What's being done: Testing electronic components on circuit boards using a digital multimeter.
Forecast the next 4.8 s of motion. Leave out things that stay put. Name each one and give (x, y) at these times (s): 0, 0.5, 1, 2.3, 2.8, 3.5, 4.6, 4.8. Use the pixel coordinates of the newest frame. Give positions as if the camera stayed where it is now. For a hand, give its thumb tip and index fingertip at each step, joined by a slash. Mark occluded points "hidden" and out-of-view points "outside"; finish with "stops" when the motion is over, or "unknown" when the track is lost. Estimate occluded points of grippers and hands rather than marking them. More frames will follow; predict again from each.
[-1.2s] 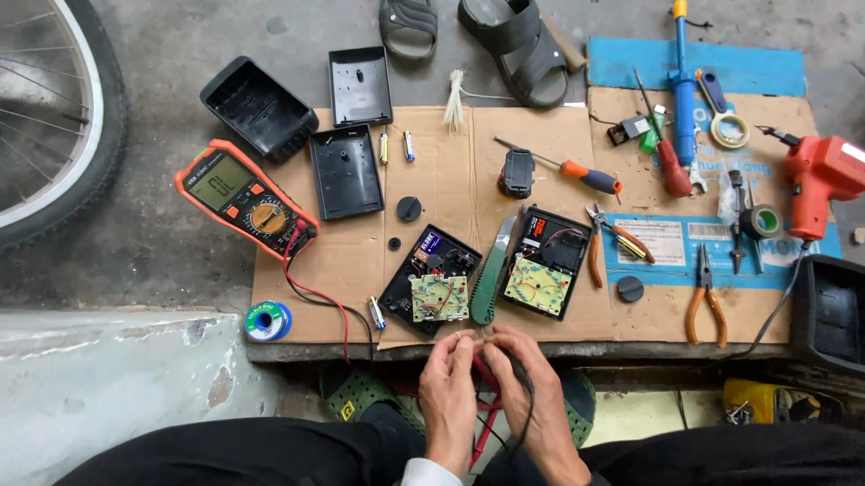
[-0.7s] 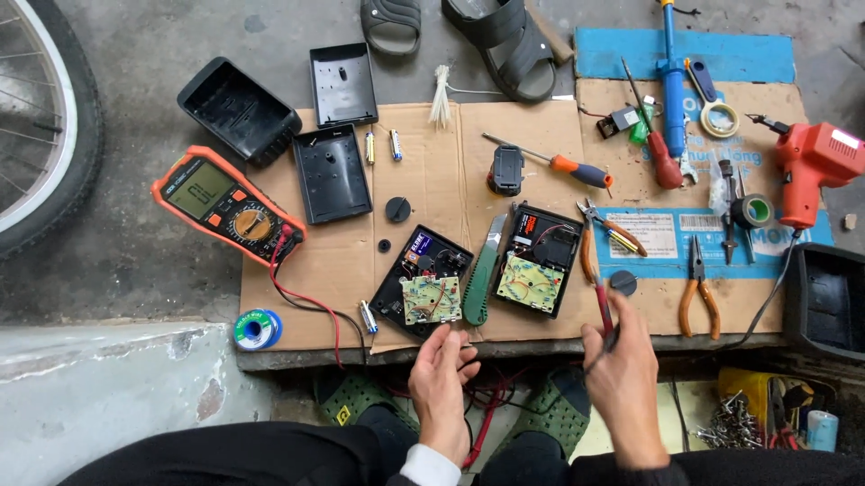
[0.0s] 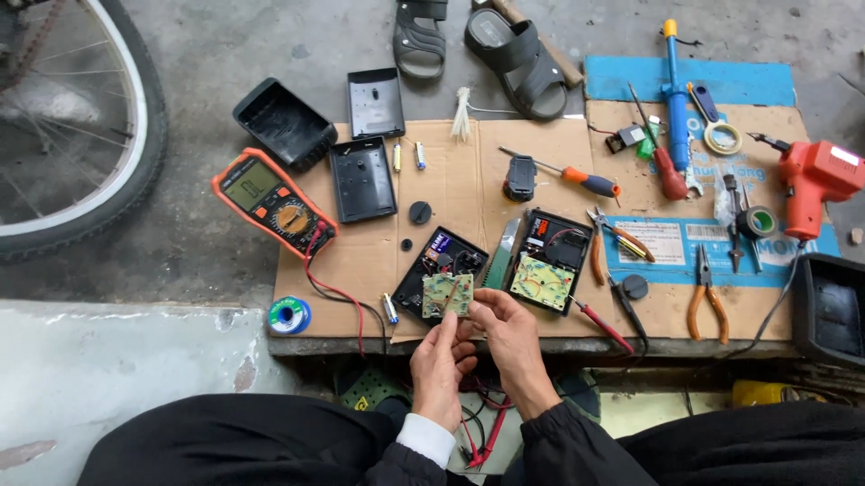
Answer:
green and yellow circuit board: (447, 296) (443, 289) (444, 288) (423, 287) (444, 292) (445, 293) (456, 273) (478, 268)
open black meter case with purple battery: (439, 275) (439, 275) (439, 275) (454, 286) (476, 287) (476, 287) (474, 275) (474, 275)
green utility knife: (500, 263) (500, 263) (500, 263) (494, 265) (519, 258) stops
left hand: (452, 312)/(464, 317) (451, 324)/(446, 305) (452, 321)/(452, 304) (409, 287)/(405, 282) (424, 298)/(422, 292) (428, 301)/(425, 295) (451, 288)/(447, 279) (475, 287)/(478, 269)
right hand: (470, 305)/(469, 297) (458, 298)/(457, 289) (463, 301)/(462, 286) (485, 308)/(487, 317) (512, 301)/(517, 311) (499, 302)/(509, 295) (461, 309)/(456, 275) (480, 290)/(482, 265)

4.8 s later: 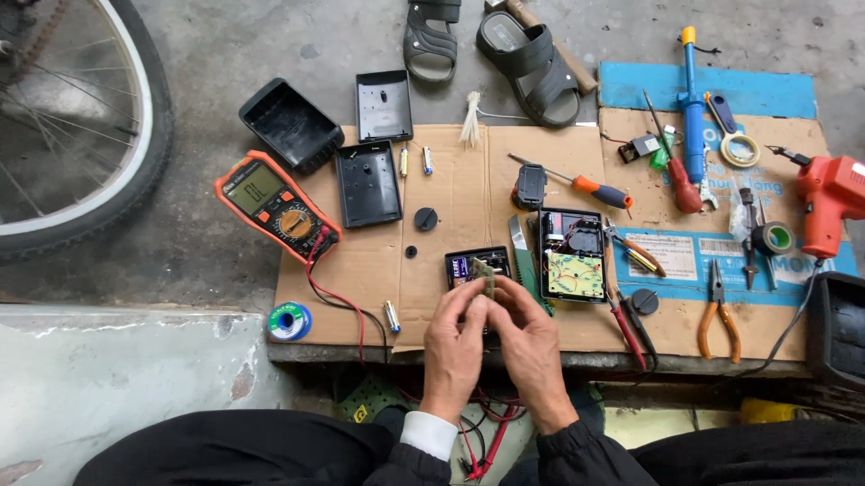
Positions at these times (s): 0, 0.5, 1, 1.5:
green and yellow circuit board: (484, 279) (514, 282) (514, 282) (483, 276)
left hand: (481, 301)/(485, 282) (506, 307)/(515, 279) (508, 305)/(518, 279) (485, 298)/(486, 283)
right hand: (486, 304)/(488, 277) (526, 305)/(531, 290) (527, 305)/(535, 296) (494, 305)/(495, 284)

